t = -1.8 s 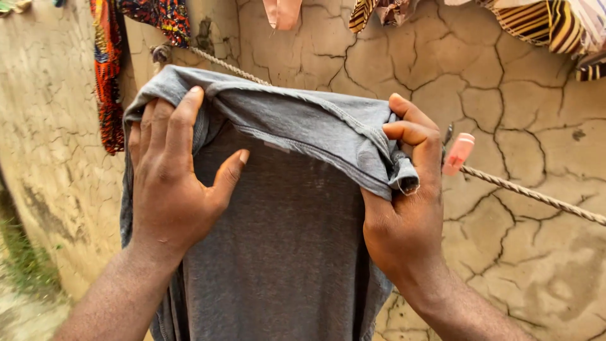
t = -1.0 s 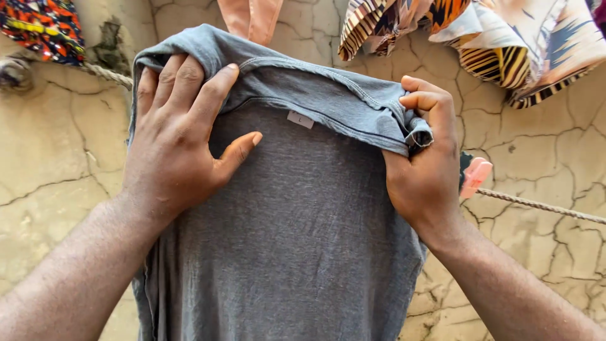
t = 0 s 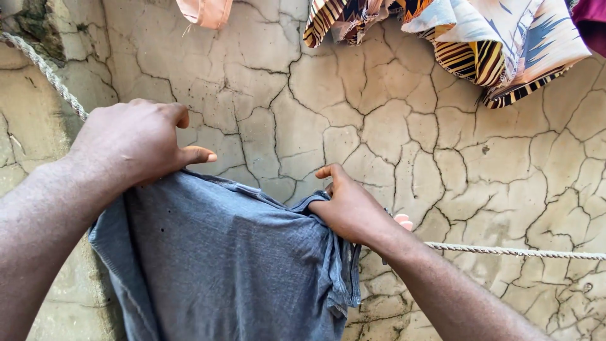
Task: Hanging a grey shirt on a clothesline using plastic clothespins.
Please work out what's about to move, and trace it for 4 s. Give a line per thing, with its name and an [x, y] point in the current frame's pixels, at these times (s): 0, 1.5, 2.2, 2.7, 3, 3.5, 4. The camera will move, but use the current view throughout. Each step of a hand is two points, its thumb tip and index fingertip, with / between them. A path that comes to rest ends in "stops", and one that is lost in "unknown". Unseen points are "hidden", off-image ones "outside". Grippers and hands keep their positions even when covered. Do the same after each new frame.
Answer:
grey shirt: [232, 260] [228, 249] [262, 249] [261, 254] [275, 245] [331, 245] [337, 228]
left hand: [213, 158]/[178, 122] [206, 144]/[188, 140] [191, 184]/[139, 135] [204, 217]/[200, 225] [222, 119]/[219, 163] [370, 120]/[329, 158] [326, 183]/[320, 188]
right hand: [313, 206]/[322, 173] [265, 229]/[269, 167] [271, 206]/[272, 176] [285, 212]/[287, 184] [293, 198]/[292, 183] [383, 134]/[331, 137] [357, 150]/[348, 145]

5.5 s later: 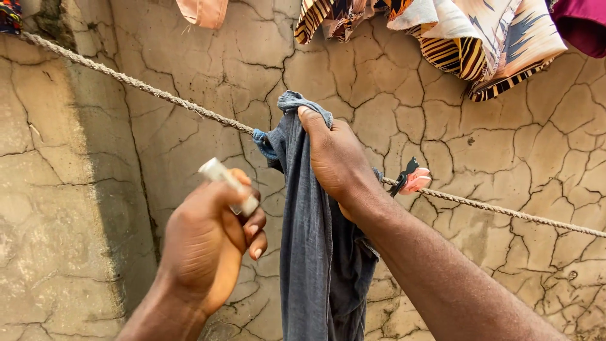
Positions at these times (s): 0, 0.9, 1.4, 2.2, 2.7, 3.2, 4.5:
grey shirt: [317, 227] [276, 214] [225, 203] [241, 219] [220, 216] [219, 214] [231, 211]
beige clothespin: [229, 187] [179, 64] [133, 39] [188, 101] [338, 236] [328, 198] [291, 142]
left hand: [239, 198]/[245, 183] [209, 65]/[208, 88] [120, 53]/[110, 48] [198, 108]/[174, 115] [360, 257]/[319, 243] [334, 203]/[323, 212] [305, 147]/[291, 167]
right hand: [306, 111]/[303, 147] [255, 121]/[263, 105] [249, 148]/[256, 146] [331, 151]/[331, 158] [354, 215]/[359, 201] [369, 178]/[368, 177] [348, 195]/[350, 167]

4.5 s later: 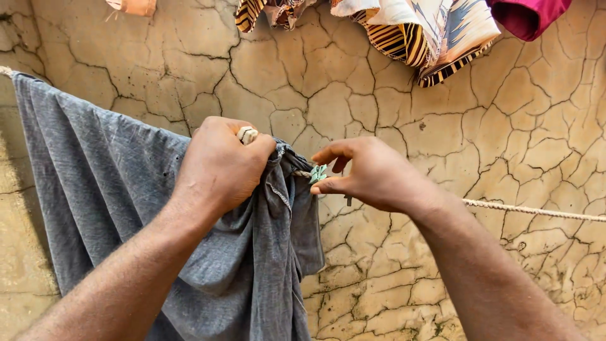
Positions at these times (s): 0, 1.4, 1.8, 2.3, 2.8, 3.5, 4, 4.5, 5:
grey shirt: [180, 223] [149, 211] [157, 210] [155, 212] [157, 210] [164, 211] [162, 212] [178, 238] [202, 222]
beige clothespin: [247, 135] [261, 136] [265, 136] [265, 145] [269, 152] [266, 157] [271, 131] [254, 130] [117, 115]
mint green clothespin: [317, 174] [314, 161] [312, 162] [313, 173] [311, 176] [324, 151] [311, 287] hidden hidden
left hand: [264, 140]/[249, 163] [272, 145]/[262, 161] [277, 143]/[265, 160] [273, 156]/[263, 172] [278, 160]/[268, 174] [272, 164]/[265, 168] [278, 141]/[267, 155] [279, 135]/[261, 164] [150, 110]/[146, 119]
right hand: [316, 190]/[316, 158] [312, 163]/[318, 139] [305, 176]/[322, 162] [306, 184]/[317, 160] [306, 190]/[315, 169] [329, 151]/[329, 144] [284, 187]/[293, 186] [301, 149]/[307, 161] [325, 110]/[334, 97]

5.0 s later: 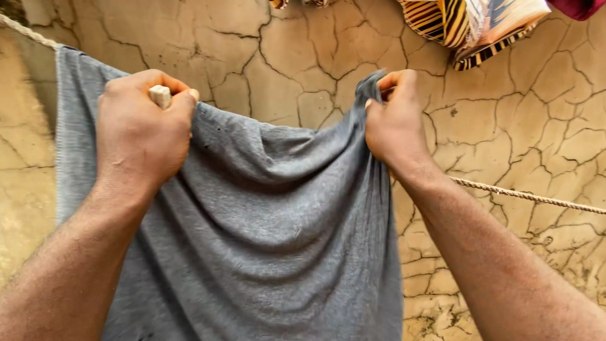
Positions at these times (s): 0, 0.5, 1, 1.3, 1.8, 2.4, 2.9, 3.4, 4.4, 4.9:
grey shirt: [241, 213] [240, 208] [232, 226] [242, 206] [249, 218] [223, 240] [213, 208] [222, 210] [225, 216] [230, 226]
beige clothespin: [160, 96] [77, 71] [160, 94] [142, 40] [137, 18] [63, 94] [59, 39] [103, 25] hidden hidden
left hand: [193, 91]/[188, 101] [110, 67]/[76, 56] [185, 108]/[185, 110] [179, 56]/[178, 69] [163, 38]/[165, 47] [99, 89]/[86, 95] [79, 50]/[83, 54] [74, 26]/[79, 28] [131, 43]/[125, 56] [327, 179]/[323, 176]
right hand: [374, 97]/[386, 83] [357, 135]/[339, 134] [343, 176]/[343, 177] [395, 105]/[393, 113] [344, 135]/[352, 140] [328, 211]/[362, 200] [381, 132]/[379, 128] [361, 187]/[364, 191] [363, 175]/[359, 173] [387, 186]/[378, 176]

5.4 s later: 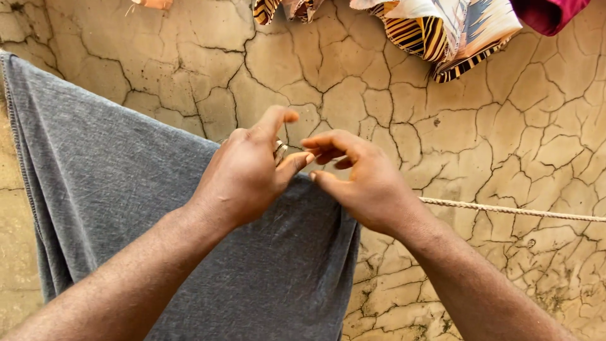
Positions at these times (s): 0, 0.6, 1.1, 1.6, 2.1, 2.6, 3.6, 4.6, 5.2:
grey shirt: [185, 213] [185, 213] [185, 213] [237, 216] [246, 219] [246, 219] [246, 219] [246, 219] [256, 222]
beige clothespin: [279, 150] [266, 149] [263, 102] [263, 124] [253, 146] [299, 117] stops
black clothespin: [387, 160] [387, 160] [387, 160] [387, 160] [387, 160] [387, 160] [363, 164] [343, 132] [353, 142]
pink clothespin: hidden [396, 167] [396, 167] [396, 167] [396, 167] [398, 169] [407, 183] [409, 185] [393, 194]
left hand: [302, 159]/[291, 122] [266, 167]/[252, 150] [258, 103]/[253, 80] [259, 119]/[263, 107] [255, 152]/[254, 133] [385, 159]/[371, 136] [373, 162]/[363, 173] [333, 98]/[337, 111] [367, 122]/[359, 130]
right hand: [317, 171]/[306, 149] [286, 166]/[285, 158] [285, 167]/[280, 139] [291, 154]/[287, 142] [308, 162]/[302, 150] [389, 169]/[384, 158] [404, 174]/[388, 178] [411, 175]/[394, 182] [369, 194]/[378, 205]

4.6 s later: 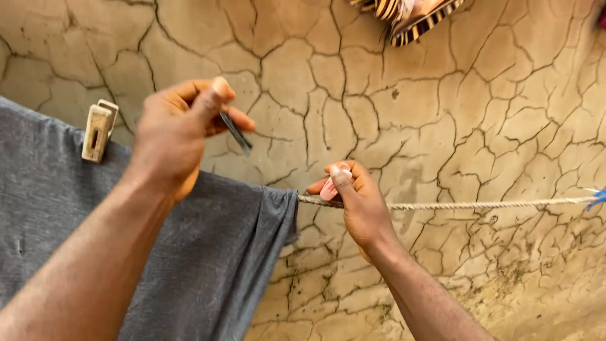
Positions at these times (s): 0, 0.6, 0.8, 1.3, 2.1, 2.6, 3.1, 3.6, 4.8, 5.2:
grey shirt: [151, 237] [152, 242] [162, 239] [188, 240] [145, 256] [118, 278] [91, 263] [67, 276] [47, 279] [52, 282]
beige clothespin: [98, 132] [98, 132] [98, 132] [98, 132] [98, 132] [98, 132] [51, 149] [15, 162] outside [58, 184]
black clothespin: [235, 131] [248, 142] [253, 142] [252, 145] [241, 140] [215, 157] outside outside outside [57, 162]
pink clothespin: [334, 183] [314, 195] [337, 178] [385, 168] [338, 183] [316, 199] [227, 170] [146, 197] [147, 209] [152, 207]
left hand: [226, 86]/[238, 101] [272, 114]/[268, 124] [278, 115]/[271, 123] [272, 112]/[269, 122] [267, 130]/[267, 144] [243, 147]/[237, 162] [33, 85]/outside [69, 149]/[67, 142] [17, 122]/[30, 128] [104, 162]/[104, 156]
right hand: [341, 169]/[327, 176] [294, 194]/[307, 205] [311, 178]/[314, 191] [362, 163]/[366, 160] [313, 186]/[320, 188] [294, 203]/[297, 200] [214, 164]/[211, 145] [147, 189]/[138, 165] [155, 202]/[142, 191] [159, 199]/[144, 186]

